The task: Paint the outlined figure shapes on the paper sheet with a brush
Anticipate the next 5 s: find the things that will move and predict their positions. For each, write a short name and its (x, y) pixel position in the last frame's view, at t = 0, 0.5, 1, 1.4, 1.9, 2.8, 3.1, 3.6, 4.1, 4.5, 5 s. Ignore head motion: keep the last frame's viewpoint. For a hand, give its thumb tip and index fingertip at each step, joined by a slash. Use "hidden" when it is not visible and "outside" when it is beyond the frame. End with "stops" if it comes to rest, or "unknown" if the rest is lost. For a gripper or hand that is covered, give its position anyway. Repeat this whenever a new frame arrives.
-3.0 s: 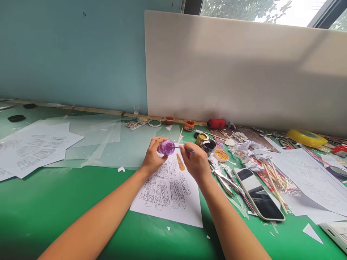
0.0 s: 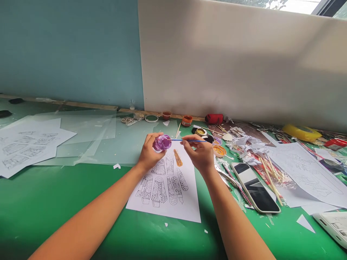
right hand: (183, 142)/(181, 142) (184, 141)/(181, 143) (185, 139)/(187, 146) (188, 138)/(195, 151) (184, 140)/(185, 146) (186, 141)/(185, 145) (185, 142)/(183, 144) (187, 143)/(185, 144) (186, 140)/(186, 143) (186, 140)/(188, 147) (185, 138)/(187, 149)

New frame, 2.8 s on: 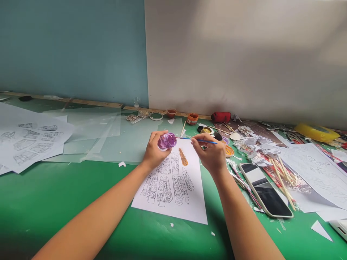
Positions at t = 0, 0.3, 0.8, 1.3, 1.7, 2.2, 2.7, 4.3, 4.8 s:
thin blue paintbrush: (195, 140) (194, 140) (195, 141) (196, 139) (196, 140) (195, 141) (197, 140) (184, 141) (182, 140)

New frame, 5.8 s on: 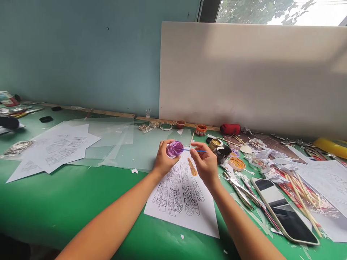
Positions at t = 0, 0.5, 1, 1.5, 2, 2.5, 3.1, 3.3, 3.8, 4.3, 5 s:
thin blue paintbrush: (191, 150) (196, 154) (198, 153) (202, 152) (204, 152) (202, 152) (202, 153) (202, 152) (201, 152) stops
right hand: (191, 149)/(191, 147) (198, 152)/(193, 154) (200, 152)/(197, 150) (204, 150)/(200, 151) (210, 146)/(203, 151) (206, 147)/(201, 151) (204, 147)/(199, 155) (203, 149)/(198, 153) (203, 150)/(198, 151) (201, 149)/(197, 154) (200, 151)/(196, 152)

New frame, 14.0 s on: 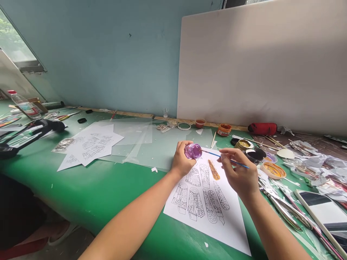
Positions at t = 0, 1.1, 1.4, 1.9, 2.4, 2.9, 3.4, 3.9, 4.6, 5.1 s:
thin blue paintbrush: (223, 157) (223, 158) (223, 158) (224, 157) (222, 157) (220, 156) (223, 155) (224, 156) (230, 156) (230, 154)
right hand: (222, 155)/(219, 153) (222, 157)/(217, 154) (222, 156)/(218, 155) (222, 157)/(218, 155) (221, 157)/(215, 155) (218, 156)/(212, 156) (222, 152)/(219, 156) (221, 154)/(218, 152) (231, 151)/(223, 156) (228, 150)/(221, 155)

